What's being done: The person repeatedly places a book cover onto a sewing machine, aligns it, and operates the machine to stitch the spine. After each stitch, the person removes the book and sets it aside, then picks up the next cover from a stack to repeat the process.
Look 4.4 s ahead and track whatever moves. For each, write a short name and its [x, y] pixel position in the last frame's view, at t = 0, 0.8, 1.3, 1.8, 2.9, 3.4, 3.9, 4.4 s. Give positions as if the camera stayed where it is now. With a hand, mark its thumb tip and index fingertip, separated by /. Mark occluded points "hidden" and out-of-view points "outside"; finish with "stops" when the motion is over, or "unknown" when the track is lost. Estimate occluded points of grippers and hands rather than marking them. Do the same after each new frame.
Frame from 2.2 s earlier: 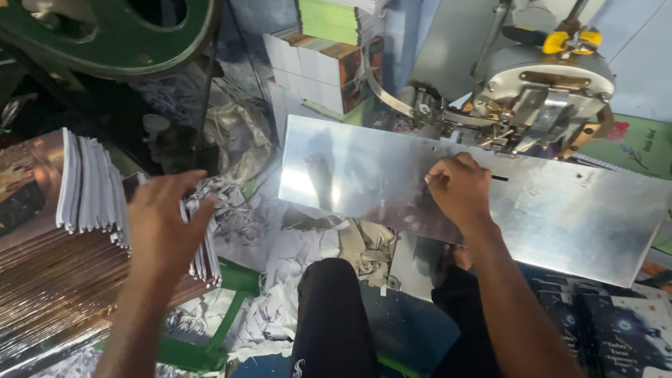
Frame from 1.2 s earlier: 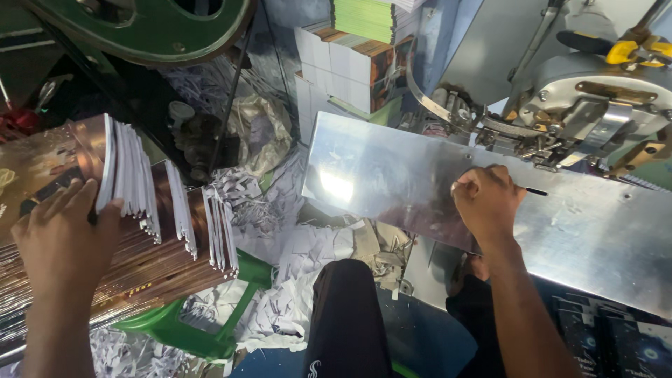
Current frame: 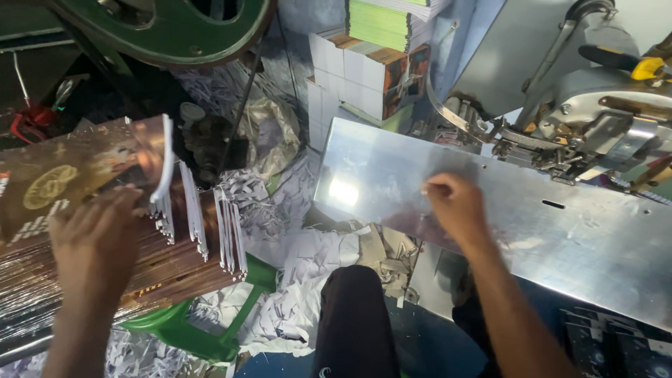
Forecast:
long blue and brown noteX booklet: [42, 184] [115, 190] [162, 184] [183, 184] [278, 185] [283, 189] [288, 179] [292, 155]
left hand: [129, 203]/[133, 197] [290, 215]/[274, 201] [234, 129]/[225, 118] [234, 126]/[221, 115] [211, 122]/[179, 122] [152, 123]/[114, 108] [112, 150]/[119, 165] [112, 99]/[124, 96]
right hand: [424, 185]/[425, 182] [296, 175]/[296, 164] [340, 177]/[328, 168] [346, 192]/[352, 157] [436, 222]/[426, 219] [437, 227]/[425, 227] [441, 224]/[438, 226] [458, 217]/[440, 205]

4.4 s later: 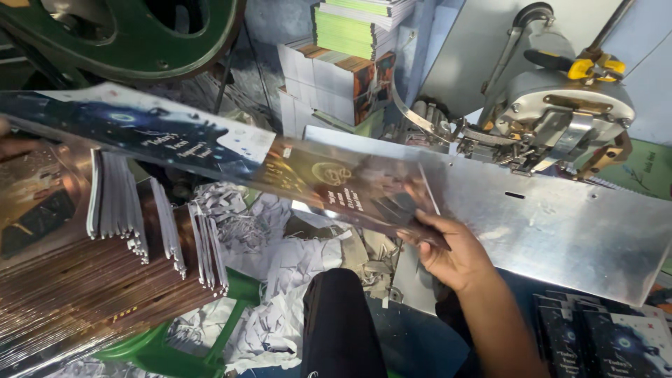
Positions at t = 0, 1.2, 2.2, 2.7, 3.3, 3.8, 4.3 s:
long blue and brown noteX booklet: [262, 163] [229, 122] [291, 156] [331, 173] [378, 183] [391, 185] [390, 188]
left hand: [77, 114]/[89, 110] [119, 52]/[119, 35] [175, 92]/[178, 81] [230, 123]/[238, 113] [274, 125]/[281, 111] [285, 126]/[293, 112] [286, 127]/[293, 113]
right hand: [426, 215]/[410, 205] [412, 224]/[406, 231] [422, 167]/[422, 176] [468, 179]/[471, 189] [524, 190]/[529, 203] [533, 196]/[551, 169] [533, 202]/[551, 173]

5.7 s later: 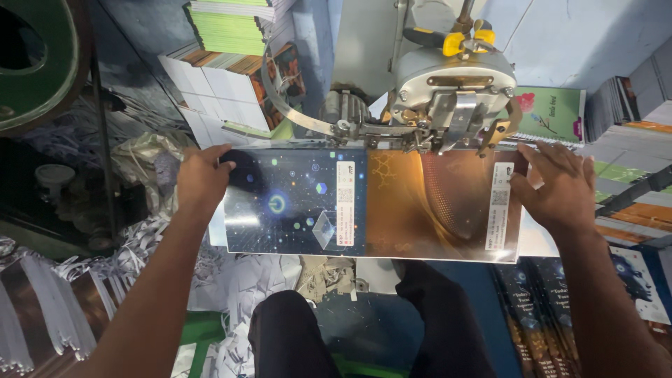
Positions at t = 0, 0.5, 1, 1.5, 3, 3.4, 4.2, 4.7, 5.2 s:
long blue and brown noteX booklet: [368, 204] [398, 205] [409, 206] [438, 203] [491, 204] [513, 206] [533, 208] [553, 209] [555, 209]
left hand: [233, 166]/[228, 145] [261, 167]/[256, 145] [271, 166]/[261, 139] [295, 170]/[296, 158] [340, 181]/[346, 160] [359, 183]/[366, 160] [381, 188]/[387, 162] [397, 194]/[404, 165] [400, 195]/[407, 166]
right hand: [512, 178]/[524, 146] [544, 181]/[559, 152] [559, 178]/[572, 154] [459, 168]/[467, 147] [451, 175]/[462, 143] [472, 175]/[485, 150] [439, 185]/[456, 149] [457, 184]/[475, 150] [461, 186]/[479, 151]

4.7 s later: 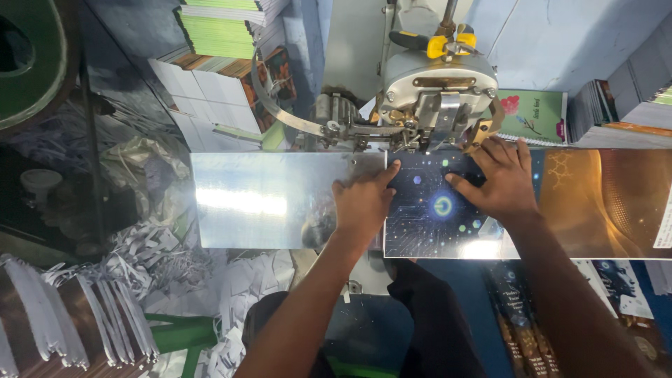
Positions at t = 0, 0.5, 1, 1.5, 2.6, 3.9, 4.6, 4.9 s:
long blue and brown noteX booklet: [542, 204] [546, 204] [550, 206] [581, 210] outside [654, 337] [655, 330] [655, 330]
left hand: [391, 193]/[397, 164] [394, 193]/[400, 165] [395, 195]/[399, 166] [394, 197]/[397, 169] [391, 206]/[391, 170] [388, 205]/[375, 167] [350, 218]/[353, 207] [334, 207]/[332, 189]
right hand: [449, 182]/[465, 148] [453, 184]/[470, 149] [534, 184]/[505, 146] [573, 187]/[567, 149] outside [629, 250]/[634, 256] [482, 200]/[481, 189] [402, 198]/[401, 183]

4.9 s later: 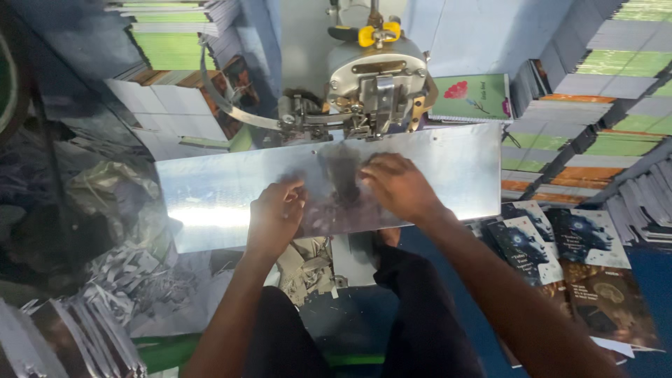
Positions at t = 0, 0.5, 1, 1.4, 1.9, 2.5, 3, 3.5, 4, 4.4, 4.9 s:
left hand: [304, 199]/[300, 182] [264, 205]/[261, 183] [186, 221]/[173, 196] [21, 303]/outside outside outside outside outside [110, 294]/[76, 278] [56, 266]/[55, 256] [23, 231]/[5, 228]
right hand: [367, 183]/[365, 170] [300, 177]/[292, 152] [288, 177]/[288, 138] [286, 179]/[286, 139] [287, 180]/[286, 143] [286, 180]/[284, 141] [287, 180]/[286, 141] [244, 197]/[253, 151] [105, 238]/[90, 259] [147, 227]/[140, 229] [165, 229]/[158, 227]

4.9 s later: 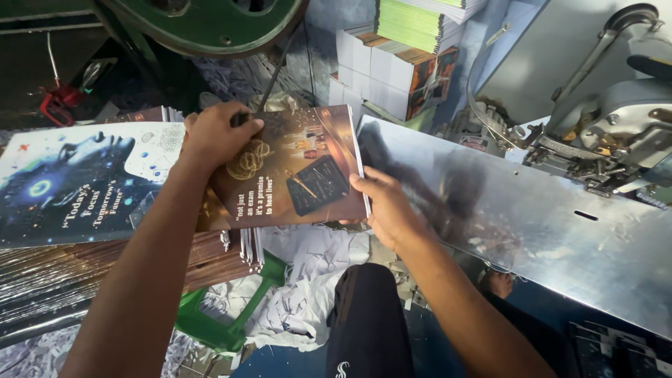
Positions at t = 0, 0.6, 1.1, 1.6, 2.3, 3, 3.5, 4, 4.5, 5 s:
long blue and brown noteX booklet: [176, 178] [189, 174] [253, 173] [301, 171] [292, 161] [307, 139] [339, 118] [345, 85] [333, 61] [363, 93]
left hand: [260, 125]/[247, 116] [262, 115]/[248, 107] [300, 120]/[274, 119] [204, 114]/[163, 122] [137, 116]/[103, 100] [57, 94]/[64, 93] [83, 21]/outside [131, 11]/outside [174, 29]/[172, 10] [200, 51]/[198, 34]
right hand: [356, 178]/[347, 172] [352, 190]/[340, 193] [414, 200]/[405, 196] [446, 212]/[435, 207] [447, 212]/[440, 207] [478, 187]/[456, 196] [507, 207]/[485, 218] [489, 218]/[465, 215] [463, 182]/[446, 182] [480, 163]/[467, 160]

